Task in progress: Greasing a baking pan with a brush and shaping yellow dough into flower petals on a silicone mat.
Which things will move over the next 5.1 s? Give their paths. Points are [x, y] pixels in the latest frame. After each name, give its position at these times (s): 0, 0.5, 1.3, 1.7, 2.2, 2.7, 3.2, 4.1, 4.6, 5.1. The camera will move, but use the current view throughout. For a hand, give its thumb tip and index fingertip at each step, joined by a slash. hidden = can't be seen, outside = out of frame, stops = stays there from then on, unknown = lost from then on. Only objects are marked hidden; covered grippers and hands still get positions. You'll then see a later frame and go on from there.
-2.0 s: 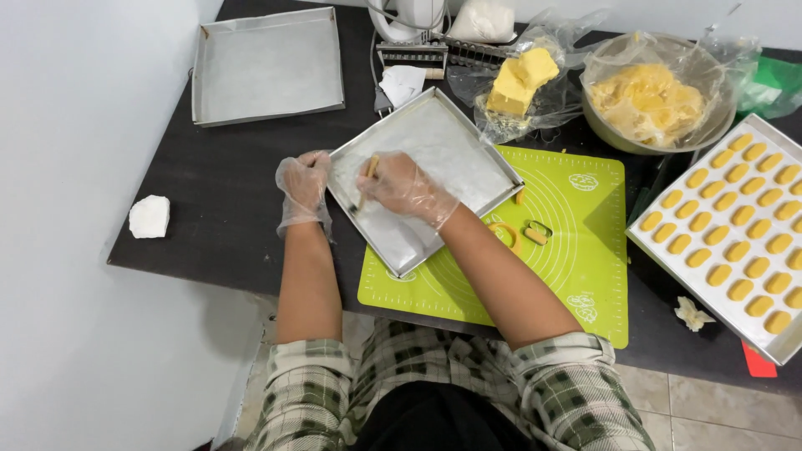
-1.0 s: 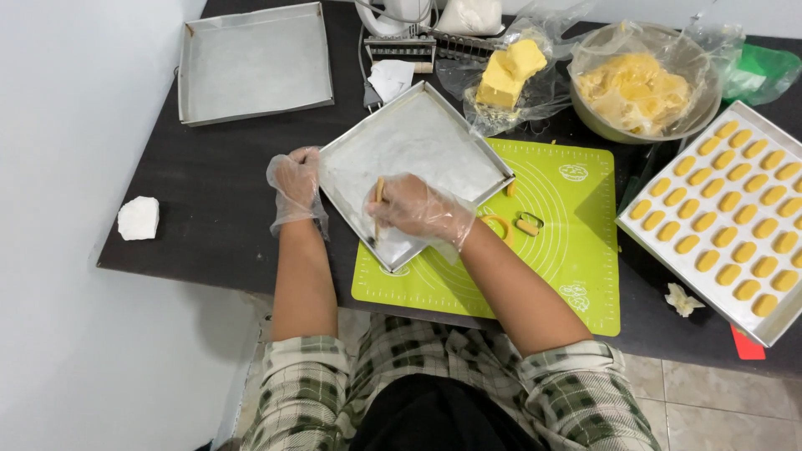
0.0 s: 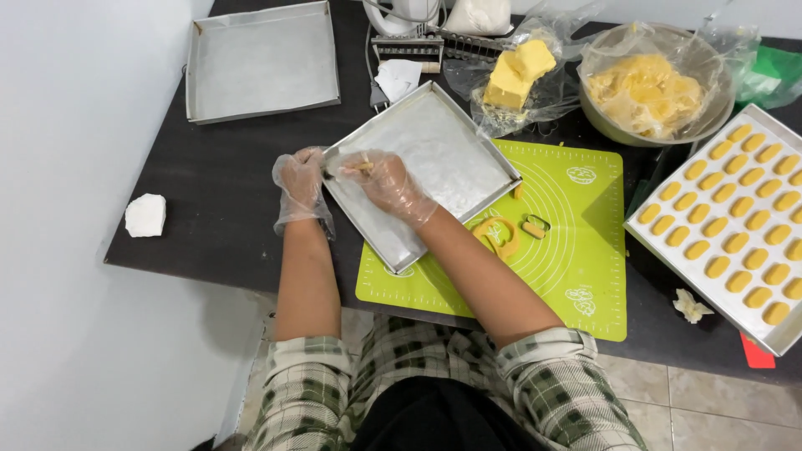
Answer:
wooden-handled pastry brush: [350, 169] [386, 227] [411, 218] [418, 206] [402, 227] [466, 191] [413, 227] [606, 95] [567, 84] [579, 67]
right hand: [341, 170]/[339, 168] [373, 234]/[382, 240] [415, 218]/[427, 233] [407, 205]/[416, 208] [413, 217]/[421, 227] [464, 187]/[465, 191] [408, 228]/[409, 241] [619, 91]/[612, 85] [566, 65]/[559, 75] [595, 56]/[587, 59]

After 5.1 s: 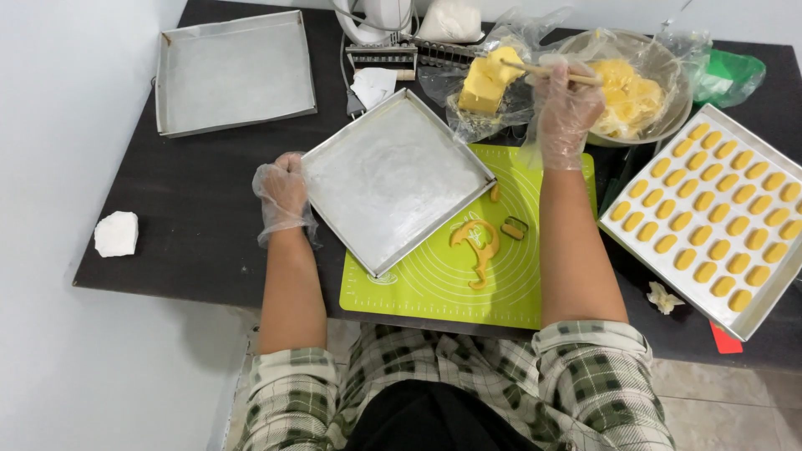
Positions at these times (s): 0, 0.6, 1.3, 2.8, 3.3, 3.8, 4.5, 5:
wooden-handled pastry brush: [549, 71] [550, 81] [411, 154] [406, 218] [438, 194] [446, 176] [458, 170] [415, 194]
right hand: [563, 61]/[556, 64] [565, 66]/[560, 81] [410, 142]/[416, 141] [399, 224]/[404, 228] [447, 201]/[449, 201] [443, 169]/[447, 180] [460, 161]/[465, 183] [406, 193]/[412, 190]

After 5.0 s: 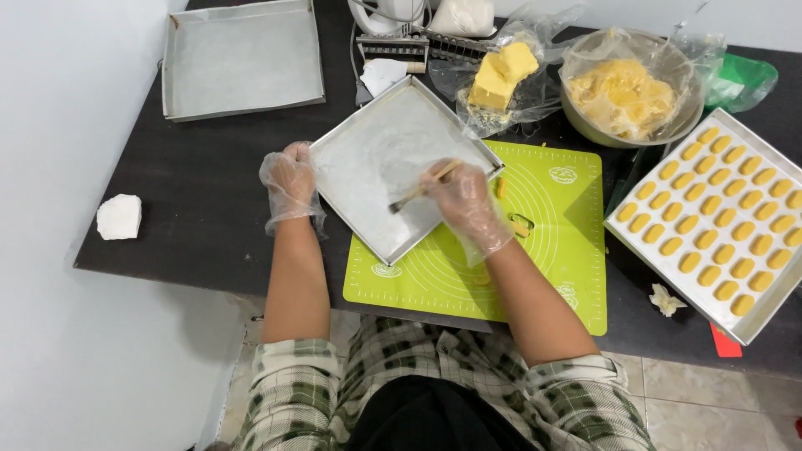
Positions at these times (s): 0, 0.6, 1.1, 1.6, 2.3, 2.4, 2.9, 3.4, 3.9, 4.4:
wooden-handled pastry brush: [425, 185] [409, 191] [390, 205] [421, 179] [390, 208] [374, 219] [540, 89] [542, 86] [562, 82] [552, 87]
right hand: [415, 184]/[422, 182] [397, 187]/[405, 190] [383, 209]/[386, 207] [415, 188]/[420, 190] [384, 224]/[387, 223] [372, 225]/[382, 224] [534, 83]/[533, 87] [536, 75]/[539, 77] [576, 71]/[571, 79] [551, 71]/[552, 82]

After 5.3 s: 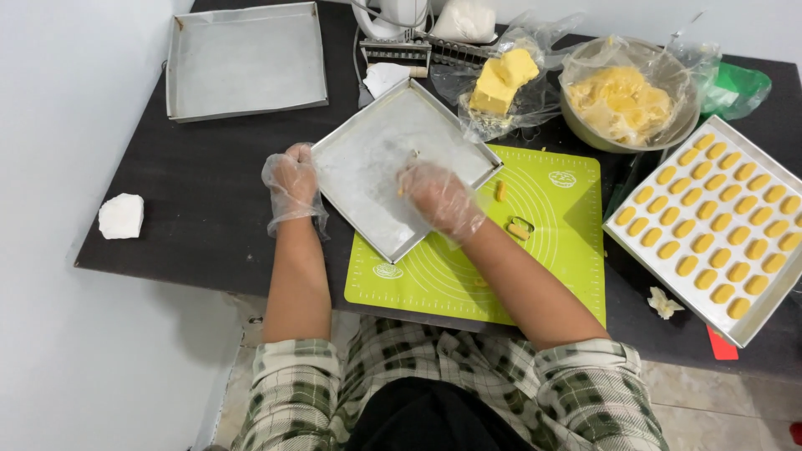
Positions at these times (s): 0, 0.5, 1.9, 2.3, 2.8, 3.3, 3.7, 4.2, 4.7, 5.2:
wooden-handled pastry brush: [407, 174] [388, 181] [359, 160] [353, 177] [341, 161] [363, 170] [360, 155] [359, 152] [381, 158] [380, 145]
right hand: [408, 176]/[415, 179] [378, 173]/[391, 180] [346, 159]/[350, 162] [336, 187]/[352, 186] [328, 165]/[322, 164] [345, 161]/[361, 165] [354, 162]/[355, 161] [349, 153]/[344, 150] [364, 154]/[379, 159] [374, 149]/[372, 148]

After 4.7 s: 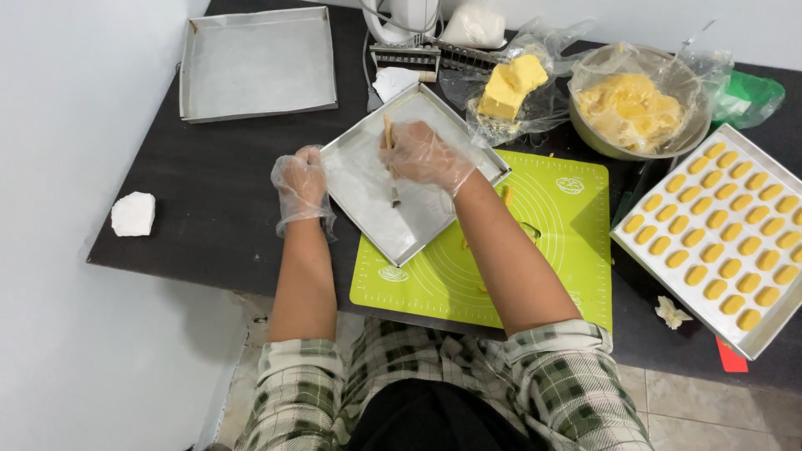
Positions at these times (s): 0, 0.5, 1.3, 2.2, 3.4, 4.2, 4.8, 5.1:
wooden-handled pastry brush: [391, 162] [391, 148] [393, 147] [429, 150] [394, 141] [394, 138] [407, 128] [363, 167]
right hand: [374, 157]/[389, 163] [384, 152]/[382, 151] [393, 152]/[403, 156] [418, 140]/[423, 144] [384, 145]/[395, 153] [395, 130]/[400, 127] [392, 122]/[396, 121] [356, 165]/[354, 169]

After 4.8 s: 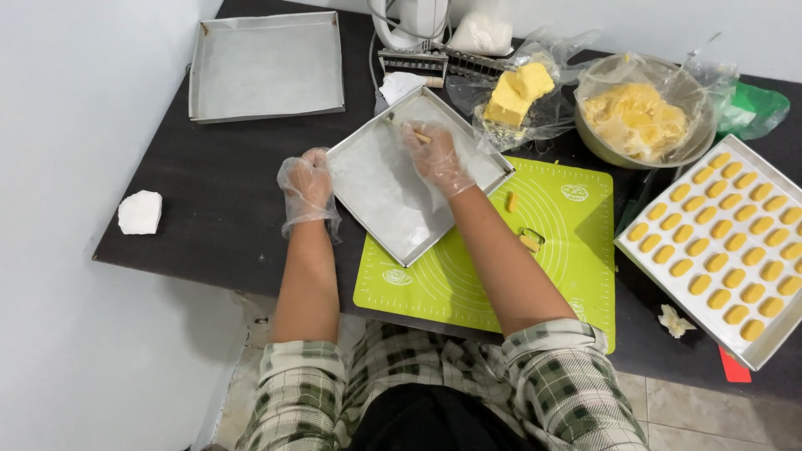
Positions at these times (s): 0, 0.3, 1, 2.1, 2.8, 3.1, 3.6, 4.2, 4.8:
square metal baking pan: [419, 175] [418, 174] [417, 174] [407, 171] [405, 174] [408, 176] [407, 175] [402, 176] [395, 173]
wooden-handled pastry brush: [414, 133] [369, 171] [394, 168] [456, 219] [433, 232] [440, 194] [382, 193] [571, 117] [512, 127]
left hand: [316, 153]/[320, 157] [314, 154]/[322, 161] [312, 154]/[319, 160] [303, 153]/[311, 157] [301, 154]/[311, 157] [304, 155]/[313, 160] [307, 156]/[313, 163] [298, 154]/[305, 158] [291, 154]/[299, 155]
right hand: [399, 127]/[403, 126] [363, 168]/[360, 172] [399, 174]/[400, 181] [450, 223]/[454, 226] [422, 224]/[427, 234] [438, 191]/[441, 200] [375, 188]/[380, 195] [567, 109]/[569, 118] [519, 136]/[526, 127]

